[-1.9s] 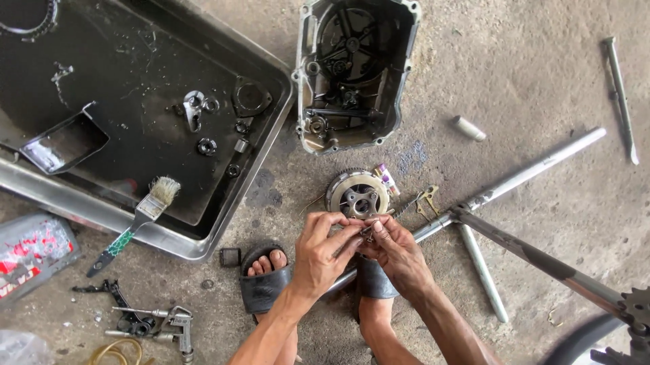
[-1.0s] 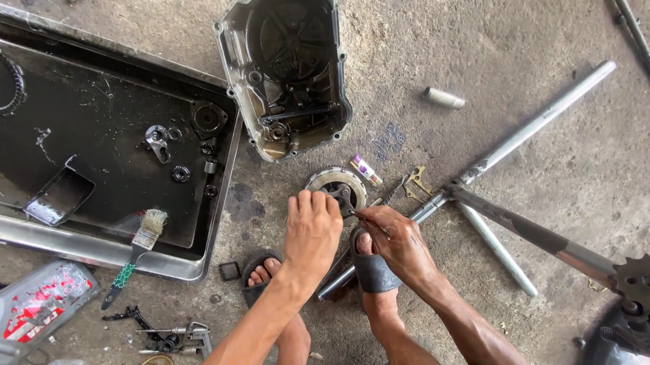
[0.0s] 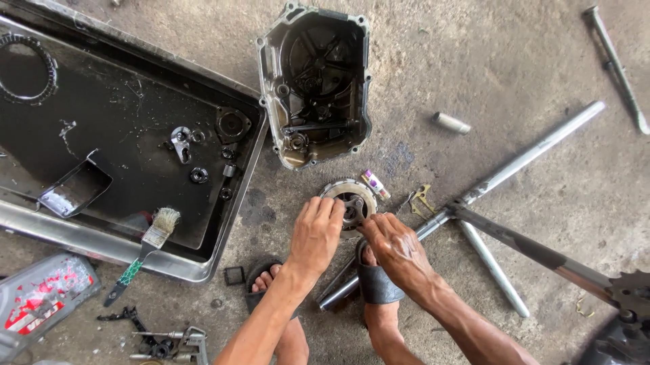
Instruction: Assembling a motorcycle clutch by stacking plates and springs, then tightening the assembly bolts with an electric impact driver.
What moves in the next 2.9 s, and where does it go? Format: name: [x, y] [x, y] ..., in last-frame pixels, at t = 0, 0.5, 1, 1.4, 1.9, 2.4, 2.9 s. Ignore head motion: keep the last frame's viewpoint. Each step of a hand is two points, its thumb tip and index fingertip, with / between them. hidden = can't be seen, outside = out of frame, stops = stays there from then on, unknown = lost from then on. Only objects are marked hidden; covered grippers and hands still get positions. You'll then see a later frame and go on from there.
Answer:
right hand: [371, 238]/[365, 229] [373, 248]/[360, 220] [358, 233]/[362, 218] [367, 233]/[365, 220] [377, 236]/[362, 218] [372, 243]/[363, 228] [369, 230]/[364, 222]

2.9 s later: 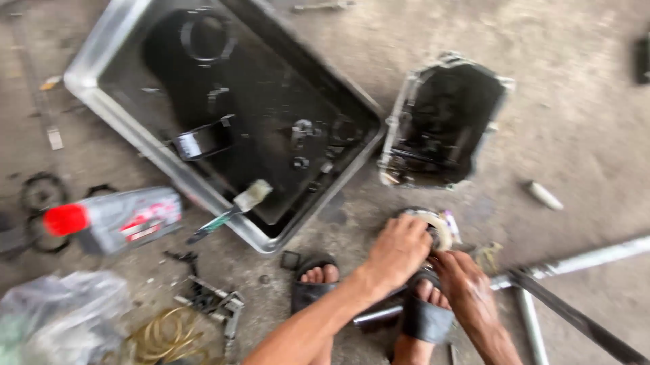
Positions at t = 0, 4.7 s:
left hand: [423, 245]/[423, 239] [278, 304]/[276, 288]
right hand: [437, 266]/[435, 256] [434, 240]/[434, 233]

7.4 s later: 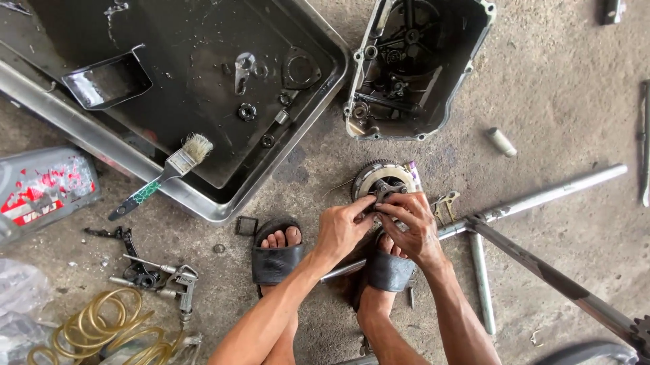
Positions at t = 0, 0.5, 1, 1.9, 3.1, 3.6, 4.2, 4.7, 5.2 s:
round metal clutch assembly: [383, 189] [384, 188] [384, 188] [406, 191] stops

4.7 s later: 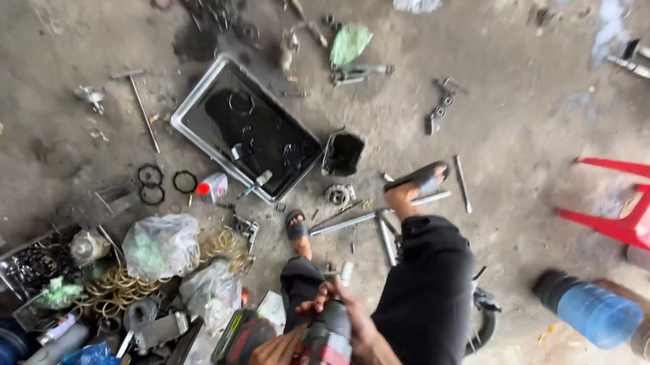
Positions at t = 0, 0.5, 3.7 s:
red and grey cordless impact driver: [320, 340] [235, 306] [267, 292]
deep steel socket: [346, 274] [331, 246] hidden
left hand: [330, 334]/[341, 324] [241, 326]/[232, 314] [293, 231]/[274, 229]
right hand: [347, 275]/[320, 284] [330, 254]/[343, 251] [278, 339]/[263, 330]

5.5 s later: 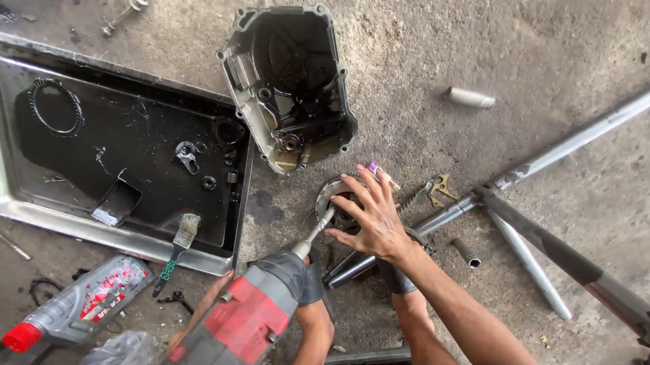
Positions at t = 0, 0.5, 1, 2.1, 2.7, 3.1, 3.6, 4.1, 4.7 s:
red and grey cordless impact driver: hidden [293, 320] [298, 310] [318, 323] [320, 323] [341, 329] [331, 321] [295, 317] [350, 332]
round metal clutch assembly: [342, 204] [347, 207] [348, 207] [353, 210] [353, 212] [354, 212] [352, 210] [348, 209] [347, 206]
long slim socket bit: hidden [337, 226] [344, 222] [358, 245] [375, 238] [383, 239] [370, 242] [345, 225] [356, 229]
right hand: [326, 232]/[331, 199] [331, 223]/[338, 200] [331, 222]/[341, 197] [346, 243]/[343, 223] [350, 248]/[365, 181] [350, 249]/[364, 179] [363, 235]/[358, 217] [328, 238]/[343, 182] [324, 231]/[353, 179]

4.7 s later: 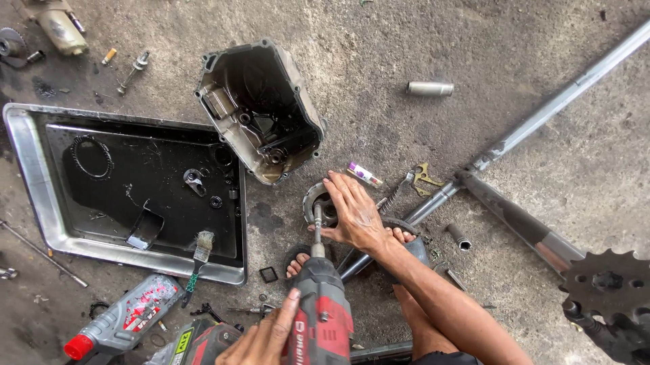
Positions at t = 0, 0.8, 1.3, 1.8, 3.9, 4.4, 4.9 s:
red and grey cordless impact driver: [318, 314] [279, 302] [289, 306] [295, 307] hidden [286, 294] [294, 291]
long slim socket bit: [318, 223] [315, 218] [326, 229] [332, 235] hidden [322, 205] [325, 206]
left hand: [301, 329]/[290, 288] [274, 341]/[252, 246] unknown
right hand: [310, 231]/[327, 180] [312, 229]/[327, 181] [311, 233]/[319, 188] [340, 229]/[334, 220] [331, 222]/[328, 213] [320, 226]/[333, 173] [318, 224]/[330, 179]

